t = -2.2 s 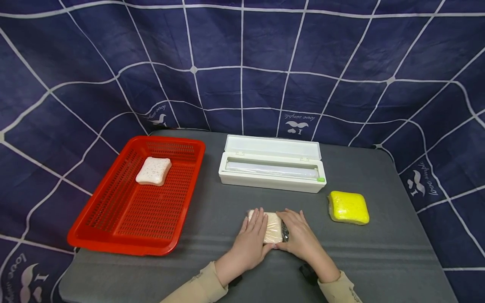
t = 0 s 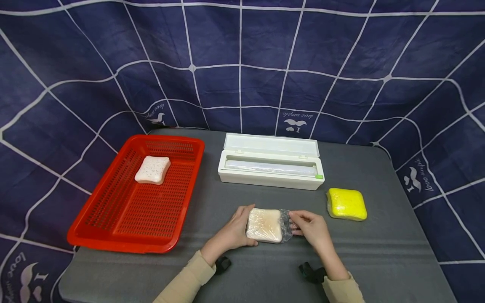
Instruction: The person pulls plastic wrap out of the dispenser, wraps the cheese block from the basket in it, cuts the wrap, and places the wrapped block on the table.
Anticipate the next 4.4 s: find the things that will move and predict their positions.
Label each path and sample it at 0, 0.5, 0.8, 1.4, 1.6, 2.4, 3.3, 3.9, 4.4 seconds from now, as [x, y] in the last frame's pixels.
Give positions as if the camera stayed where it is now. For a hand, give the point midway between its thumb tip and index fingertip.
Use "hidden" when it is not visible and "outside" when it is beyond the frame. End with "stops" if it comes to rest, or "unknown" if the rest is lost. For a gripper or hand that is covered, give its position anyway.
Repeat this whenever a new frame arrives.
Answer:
left hand: [254, 227] [254, 227] [254, 226] [254, 227] [254, 226] [253, 227] [246, 223] [245, 220] [246, 214]
right hand: [288, 216] [264, 221] [256, 233] [261, 227] [257, 226] [263, 243] [276, 223] [276, 220] [278, 216]

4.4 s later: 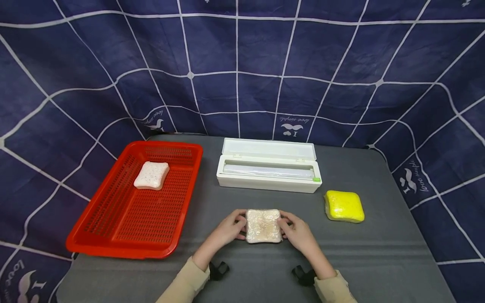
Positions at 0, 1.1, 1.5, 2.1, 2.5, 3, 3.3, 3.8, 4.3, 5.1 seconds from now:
white speckled cheese block in plastic wrap: [263, 226] [263, 226] [262, 226] [291, 226] [344, 236] stops
left hand: [244, 217] [247, 237] [236, 215] [232, 210] [234, 210] [233, 210] [232, 207] [227, 184] [226, 170] [227, 167]
right hand: [277, 218] [274, 236] [269, 229] [300, 230] [355, 240] [354, 237] [350, 231] [315, 188] [312, 176] [309, 172]

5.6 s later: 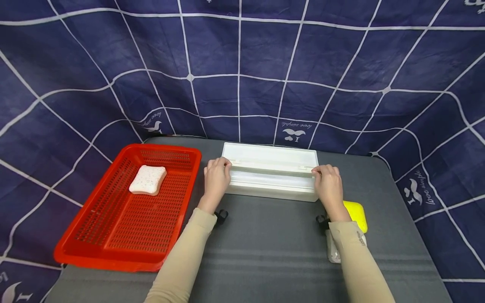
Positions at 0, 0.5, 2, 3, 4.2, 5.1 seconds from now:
clear plastic wrap sheet: [271, 174] [273, 170] [278, 148] [282, 147] [271, 223] [268, 229]
left hand: [226, 166] [226, 156] [222, 116] [216, 115] [206, 254] [217, 267]
right hand: [315, 172] [322, 163] [346, 127] [362, 132] [333, 277] [311, 276]

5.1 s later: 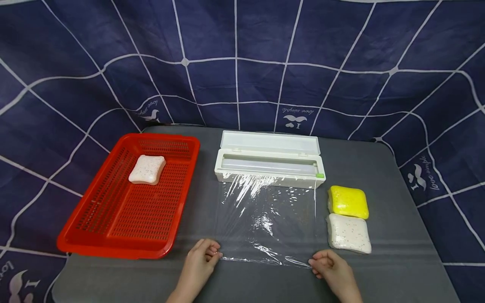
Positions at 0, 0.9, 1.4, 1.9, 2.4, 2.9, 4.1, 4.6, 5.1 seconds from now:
pinkish-white speckled cheese block: [147, 169] [147, 169] [147, 169] [147, 169] [147, 169] [149, 169] [148, 154] [211, 178] [256, 209]
left hand: [216, 257] [216, 255] [202, 237] [125, 171] [129, 160] [136, 167] [137, 159] [200, 183] [248, 214]
right hand: [311, 264] [309, 259] [310, 259] [310, 258] stops

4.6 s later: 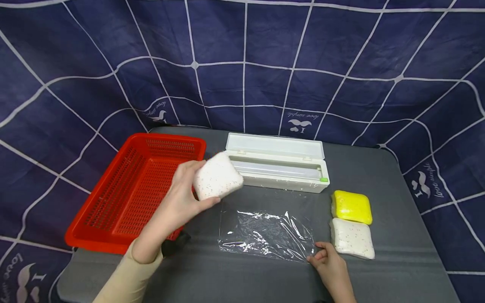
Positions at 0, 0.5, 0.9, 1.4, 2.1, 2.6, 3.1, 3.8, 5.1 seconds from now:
pinkish-white speckled cheese block: [217, 178] [260, 210] [272, 225] [271, 229] [270, 227] stops
left hand: [206, 182] [252, 214] [266, 227] [266, 231] [263, 229] [230, 254] [225, 254] [223, 247] [237, 236]
right hand: [313, 256] [313, 257] [313, 257] [313, 257] [312, 257] [311, 256] [300, 266] [304, 260] [305, 243]

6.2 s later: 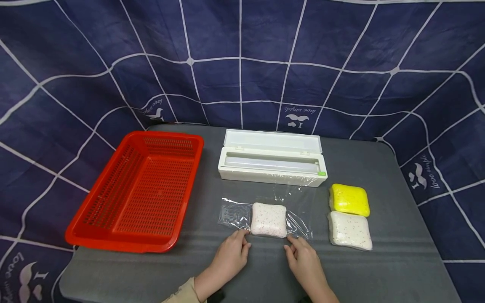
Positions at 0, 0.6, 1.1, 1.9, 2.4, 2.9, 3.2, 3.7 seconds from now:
pinkish-white speckled cheese block: [269, 220] [269, 220] [269, 220] [270, 219] [271, 206] [271, 194] stops
clear plastic wrap sheet: [268, 210] [268, 209] [268, 209] [270, 208] [271, 199] [271, 192] stops
left hand: [247, 243] [248, 240] [247, 238] [250, 238] [252, 218] [252, 199] [251, 194] [250, 190]
right hand: [285, 246] [293, 242] [285, 240] [285, 237] [288, 217] [286, 203] [290, 196] [290, 193]

